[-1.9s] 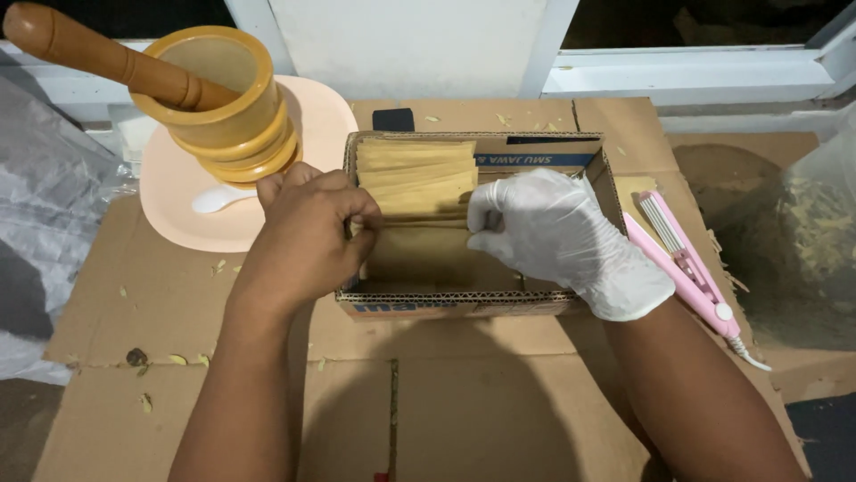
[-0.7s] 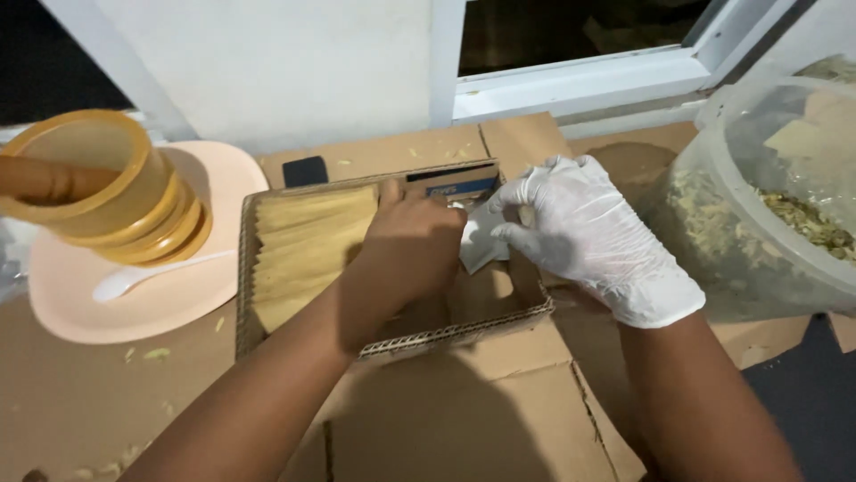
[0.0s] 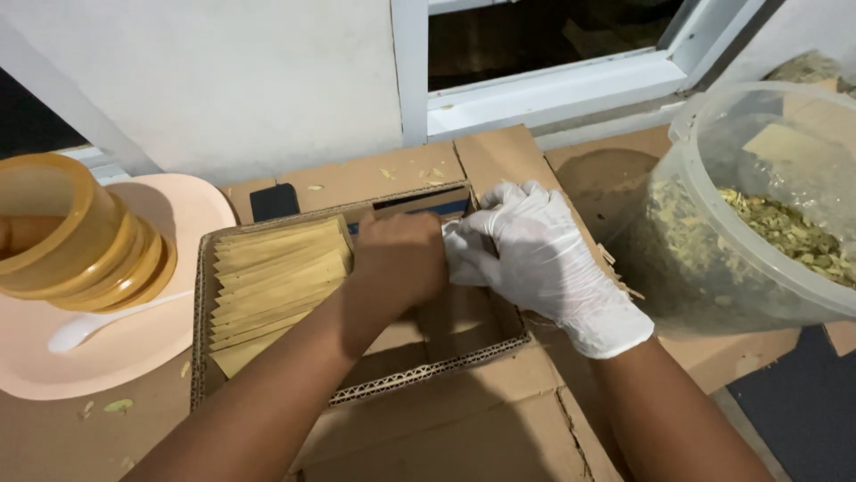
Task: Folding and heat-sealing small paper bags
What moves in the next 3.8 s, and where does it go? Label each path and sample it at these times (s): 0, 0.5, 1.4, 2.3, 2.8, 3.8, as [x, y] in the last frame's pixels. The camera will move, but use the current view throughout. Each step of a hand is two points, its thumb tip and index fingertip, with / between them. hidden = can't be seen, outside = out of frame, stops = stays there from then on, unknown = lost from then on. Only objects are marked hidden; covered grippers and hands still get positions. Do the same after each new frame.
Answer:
white tea bag with string: [463, 254] [452, 250] [462, 253] [458, 271] [465, 269] [501, 300]
bunch of white tea bags: [471, 268] [467, 267] [467, 274] [470, 290] [474, 294] hidden
left hand: [437, 248]/[429, 251] [431, 258]/[435, 259] [449, 252]/[453, 235] [437, 270]/[438, 247] [459, 290]/[457, 236] [503, 259]/[539, 243]
right hand: [469, 257]/[473, 242] [467, 244]/[463, 177] [459, 238]/[442, 183] [467, 272]/[438, 224] [465, 263]/[449, 219] [538, 235]/[530, 214]

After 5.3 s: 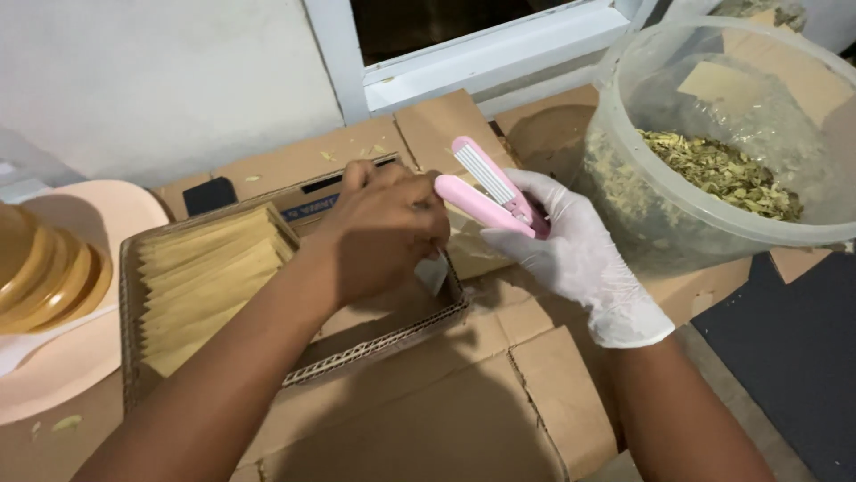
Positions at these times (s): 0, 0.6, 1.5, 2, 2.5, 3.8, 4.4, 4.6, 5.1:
pink mini heat sealer: [495, 198] [330, 230] [303, 255] [306, 246] [296, 275] [269, 287] [232, 297] [225, 312] [214, 321]
white tea bag with string: [431, 270] [284, 292] [260, 311] [266, 287] [280, 300] [273, 318] [244, 332] [241, 342] [229, 357]
left hand: [434, 252]/[437, 252] [241, 283]/[282, 215] [251, 290]/[222, 262] [261, 313]/[219, 253] [262, 316]/[226, 269] [274, 312]/[255, 280] [236, 316]/[220, 302] [231, 330]/[187, 342] [227, 338]/[188, 348]
right hand: [489, 235]/[482, 183] [355, 275]/[325, 192] [344, 282]/[293, 248] [338, 269]/[305, 245] [337, 304]/[289, 266] [286, 312]/[280, 317] [235, 294]/[309, 280] [231, 306]/[297, 280] [219, 323]/[285, 291]

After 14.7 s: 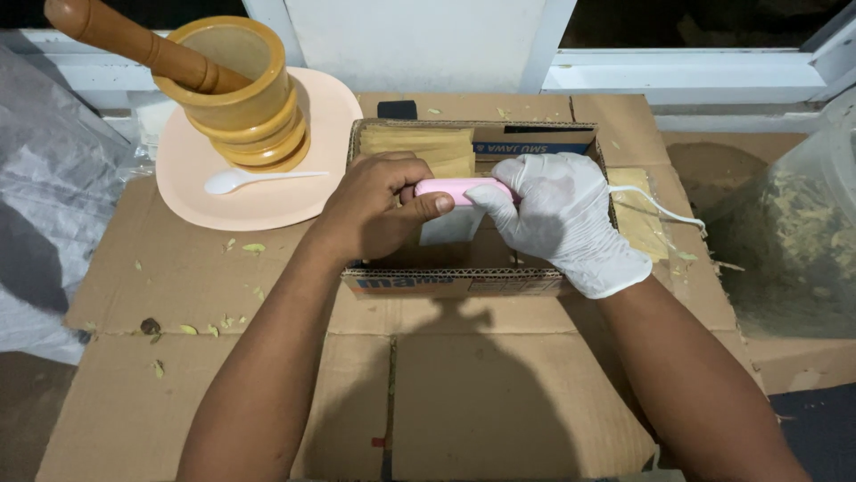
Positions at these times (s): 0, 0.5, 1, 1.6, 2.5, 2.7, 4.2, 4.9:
left hand: [454, 203]/[427, 209] [454, 201]/[426, 205] [453, 205]/[426, 209] [454, 204]/[424, 208] [453, 205]/[424, 208] [454, 204]/[425, 209] [454, 205]/[425, 208] [450, 205]/[428, 184]

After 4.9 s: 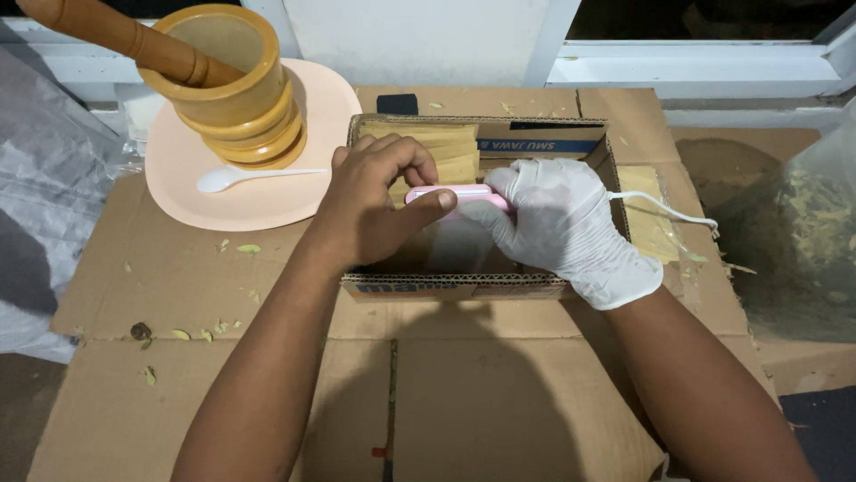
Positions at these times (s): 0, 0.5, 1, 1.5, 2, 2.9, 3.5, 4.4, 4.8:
pink mini heat sealer: [464, 199] [472, 186] [553, 172] [684, 181] [719, 191] [700, 207] [704, 212] [700, 211] [743, 237]
brown paper envelope: [647, 214] [647, 214] [647, 214] [647, 214] [647, 214] [647, 214] [647, 214] [682, 168] [787, 232]
left hand: [453, 208]/[430, 186] [453, 204]/[431, 163] [508, 199]/[513, 135] [621, 235]/[654, 155] [660, 207]/[689, 175] [667, 251]/[685, 222] [688, 249]/[664, 250] [682, 246]/[658, 243] [733, 238]/[729, 242]
right hand: [475, 201]/[505, 203] [476, 191]/[490, 166] [549, 217]/[557, 186] [659, 220]/[680, 159] [681, 220]/[720, 180] [687, 240]/[696, 243] [704, 232]/[708, 218] [696, 236]/[700, 228] [819, 164]/[735, 191]

